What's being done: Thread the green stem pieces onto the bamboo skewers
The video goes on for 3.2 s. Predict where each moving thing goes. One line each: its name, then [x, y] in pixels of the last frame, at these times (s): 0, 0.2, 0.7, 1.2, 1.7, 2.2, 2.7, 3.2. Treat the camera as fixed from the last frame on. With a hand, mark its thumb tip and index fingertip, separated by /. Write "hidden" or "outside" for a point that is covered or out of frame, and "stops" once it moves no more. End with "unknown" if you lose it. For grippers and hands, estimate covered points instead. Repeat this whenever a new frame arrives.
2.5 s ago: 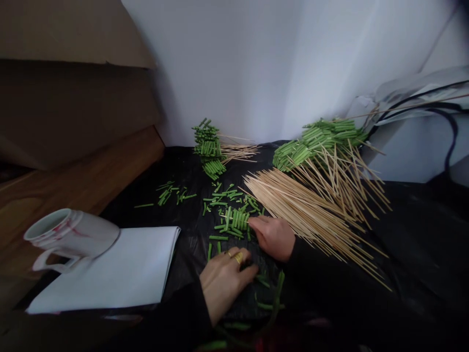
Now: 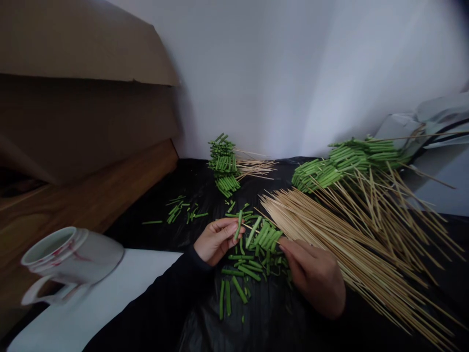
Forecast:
left hand: [240, 226]/[242, 222] [241, 226]/[243, 223] [242, 226]/[243, 223] [241, 225]/[241, 221] [242, 226]/[242, 223] [244, 228]/[242, 224] [246, 230]/[246, 230] [248, 230]/[246, 232]
right hand: [287, 252]/[276, 241] [288, 252]/[276, 241] [288, 250]/[276, 241] [288, 250]/[276, 241] [288, 251]/[275, 242] [287, 253]/[274, 244] [285, 254]/[273, 248] [283, 254]/[272, 250]

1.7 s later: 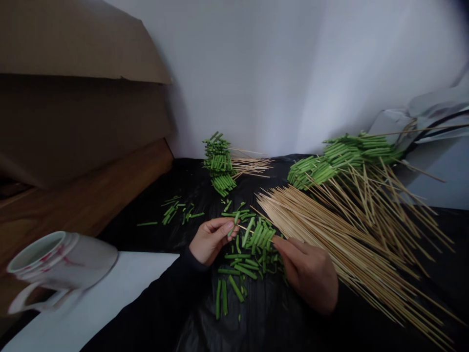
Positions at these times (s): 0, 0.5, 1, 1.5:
left hand: [237, 225]/[237, 222] [239, 228]/[237, 224] [241, 230]/[241, 229] [243, 230]/[242, 231]

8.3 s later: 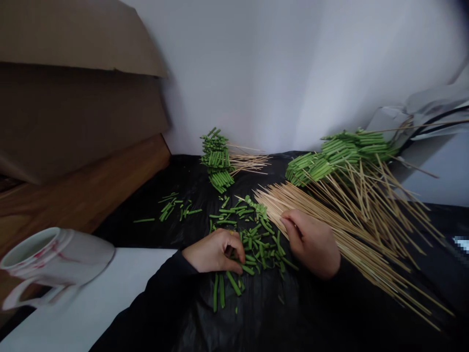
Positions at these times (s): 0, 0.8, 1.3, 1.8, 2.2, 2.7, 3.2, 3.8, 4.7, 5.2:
bamboo skewer with green stem pieces: [259, 209] [253, 212] [248, 218] [249, 219] [249, 219] [249, 221] [248, 223] [246, 221] [255, 208] [249, 217]
green stem piece: hidden [225, 207] [224, 207] [225, 208] [225, 207] [228, 209] [231, 210] [232, 215] hidden hidden
left hand: [246, 277]/[244, 266] [227, 210]/[228, 207] [225, 209]/[230, 205] [226, 209]/[230, 206] [227, 210]/[230, 207] [230, 213]/[232, 211] [232, 213]/[234, 213] [234, 214]/[235, 215] [223, 225]/[227, 221] [226, 213]/[224, 209]
right hand: [284, 222]/[281, 223] [282, 229]/[271, 219] [280, 233]/[268, 224] [280, 234]/[269, 224] [281, 235]/[269, 224] [282, 239]/[268, 226] [280, 240]/[267, 227] [276, 238]/[265, 226] [284, 226]/[276, 220] [280, 233]/[270, 224]

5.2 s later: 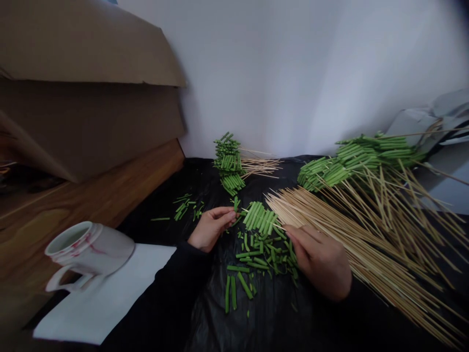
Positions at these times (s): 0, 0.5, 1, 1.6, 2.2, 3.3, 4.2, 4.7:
bamboo skewer with green stem pieces: [262, 219] [260, 223] [260, 224] [259, 225] [262, 232] [267, 221] [261, 225] [247, 174]
green stem piece: [236, 205] [237, 207] [238, 207] [241, 208] [250, 221] hidden hidden hidden
left hand: [238, 215]/[236, 210] [238, 214]/[240, 210] [239, 216]/[238, 212] [242, 217]/[240, 214] [249, 224]/[247, 224] [235, 221]/[239, 216] [247, 219]/[246, 221] [221, 198]/[227, 196]
right hand: [293, 237]/[283, 228] [292, 240]/[281, 230] [292, 242]/[280, 231] [292, 244]/[279, 233] [290, 245]/[277, 236] [293, 237]/[281, 228] [291, 240]/[281, 233] [287, 185]/[286, 190]

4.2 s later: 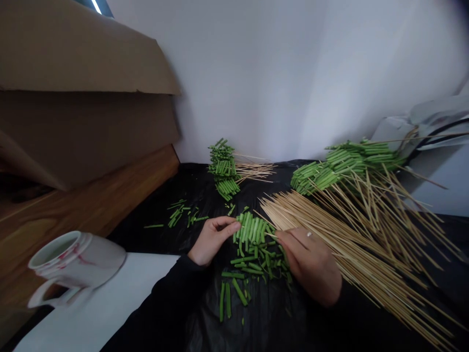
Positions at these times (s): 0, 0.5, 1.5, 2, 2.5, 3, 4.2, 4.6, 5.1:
bamboo skewer with green stem pieces: [255, 230] [241, 180] [229, 155] hidden hidden hidden hidden hidden hidden
left hand: [241, 224]/[240, 227] [215, 205]/[222, 202] [226, 210]/[234, 212] [226, 209]/[233, 212] [233, 212]/[237, 217] stops
right hand: [284, 244]/[274, 237] [279, 190]/[279, 195] [241, 163]/[243, 159] [257, 168]/[259, 164] [303, 206]/[298, 209] [296, 241]/[300, 245] [320, 216]/[323, 223] [319, 223]/[321, 229] [309, 221]/[316, 225]

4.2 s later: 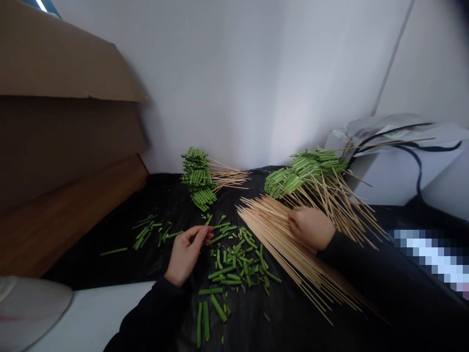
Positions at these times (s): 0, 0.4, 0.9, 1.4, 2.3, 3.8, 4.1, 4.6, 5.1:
bare bamboo skewer: hidden hidden hidden hidden [265, 241] [240, 239] [240, 240] [254, 221] [252, 225]
left hand: [210, 227]/[215, 230] [210, 227]/[215, 230] [210, 227]/[215, 231] [211, 228]/[215, 231] [215, 242]/[216, 241] [209, 231]/[212, 226] [211, 232]/[214, 227] [222, 244]/[219, 247] [230, 269]/[226, 270]
right hand: [291, 219]/[294, 224] [290, 225]/[292, 231] [282, 224]/[288, 227] [290, 212]/[291, 214] [274, 239]/[273, 241] [266, 249]/[253, 238] [267, 250]/[254, 240] [276, 236]/[265, 226] [274, 239]/[262, 229]

